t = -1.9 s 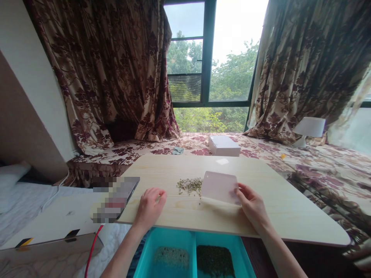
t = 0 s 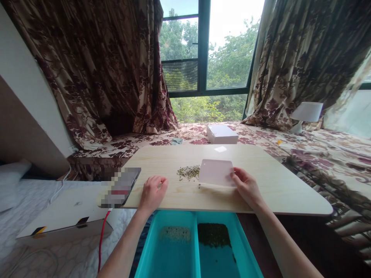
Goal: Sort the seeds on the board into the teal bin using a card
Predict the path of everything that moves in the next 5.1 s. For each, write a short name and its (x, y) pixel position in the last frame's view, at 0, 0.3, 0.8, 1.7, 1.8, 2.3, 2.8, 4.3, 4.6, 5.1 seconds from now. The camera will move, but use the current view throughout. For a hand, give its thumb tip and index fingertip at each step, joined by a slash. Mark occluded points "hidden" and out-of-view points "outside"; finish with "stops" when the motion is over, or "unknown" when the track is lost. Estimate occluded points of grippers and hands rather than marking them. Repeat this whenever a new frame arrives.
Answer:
translucent white plastic card: (216, 173) (214, 175) (207, 175) (226, 170) (225, 170) (224, 171) (224, 172) (222, 174) (220, 173) (239, 185)
right hand: (230, 171)/(229, 169) (228, 173)/(226, 171) (222, 173)/(217, 170) (241, 171)/(238, 167) (240, 171)/(238, 167) (238, 172)/(236, 169) (238, 173)/(236, 169) (237, 173)/(235, 170) (234, 172)/(233, 170) (254, 187)/(254, 183)

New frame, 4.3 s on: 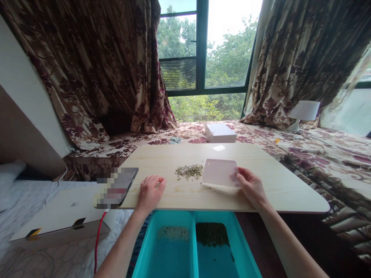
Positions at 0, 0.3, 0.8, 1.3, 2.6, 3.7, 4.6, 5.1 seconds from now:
translucent white plastic card: (220, 173) (218, 172) (237, 184) (205, 170) (179, 182) (215, 196) (217, 172) (216, 174)
right hand: (235, 172)/(233, 169) (232, 170)/(231, 169) (252, 186)/(252, 181) (220, 171)/(220, 169) (197, 177)/(192, 175) (230, 190)/(227, 189) (229, 173)/(228, 171) (230, 175)/(227, 171)

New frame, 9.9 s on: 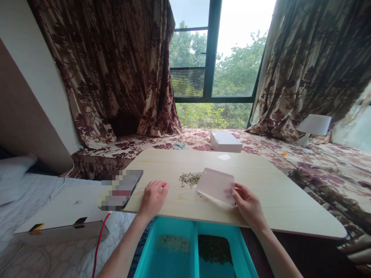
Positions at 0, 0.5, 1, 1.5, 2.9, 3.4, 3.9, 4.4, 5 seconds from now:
translucent white plastic card: (216, 185) (216, 187) (223, 186) (219, 187) (215, 185) (224, 196) (218, 197) (214, 196) (217, 195)
right hand: (230, 187)/(229, 183) (230, 188)/(229, 184) (238, 189)/(237, 185) (235, 188)/(233, 185) (229, 187)/(229, 183) (238, 201)/(239, 197) (231, 207)/(232, 201) (228, 203)/(229, 198) (229, 202)/(230, 197)

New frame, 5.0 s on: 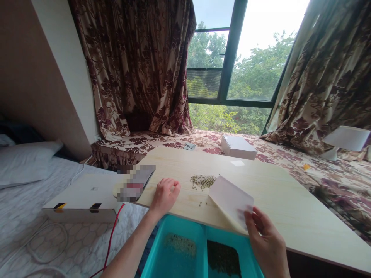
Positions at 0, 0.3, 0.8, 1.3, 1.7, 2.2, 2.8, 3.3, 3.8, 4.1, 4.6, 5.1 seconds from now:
translucent white plastic card: (231, 202) (231, 208) (203, 188) (176, 200) (186, 205) (204, 216) (232, 205) (257, 199) (248, 192) (247, 196) (231, 198) (252, 218)
left hand: (179, 184)/(180, 188) (178, 184)/(180, 188) (172, 179)/(175, 183) unknown
right hand: (245, 212)/(245, 207) (246, 221)/(248, 216) (223, 186)/(221, 186) (193, 188)/(188, 184) (198, 191)/(194, 187) (216, 199)/(212, 195) (251, 206)/(248, 204) (279, 210)/(274, 203) (263, 197)/(263, 193) (260, 200)/(262, 197) (246, 202)/(247, 199) (267, 227)/(272, 224)

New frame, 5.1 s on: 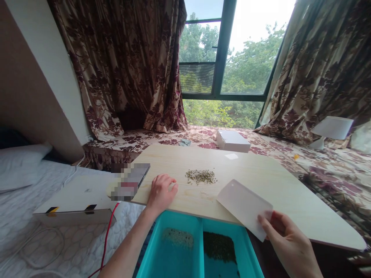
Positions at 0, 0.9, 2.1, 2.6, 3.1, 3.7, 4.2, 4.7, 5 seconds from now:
translucent white plastic card: (244, 207) (222, 202) (203, 210) (239, 185) (238, 176) (235, 179) (232, 178) (235, 179) (235, 179)
right hand: (258, 214)/(262, 211) (234, 207)/(237, 205) (218, 211)/(218, 209) (253, 184)/(253, 184) (251, 176)/(250, 176) (249, 177)/(248, 176) (246, 176)/(245, 175) (249, 176)/(248, 176) (248, 177)/(248, 176)

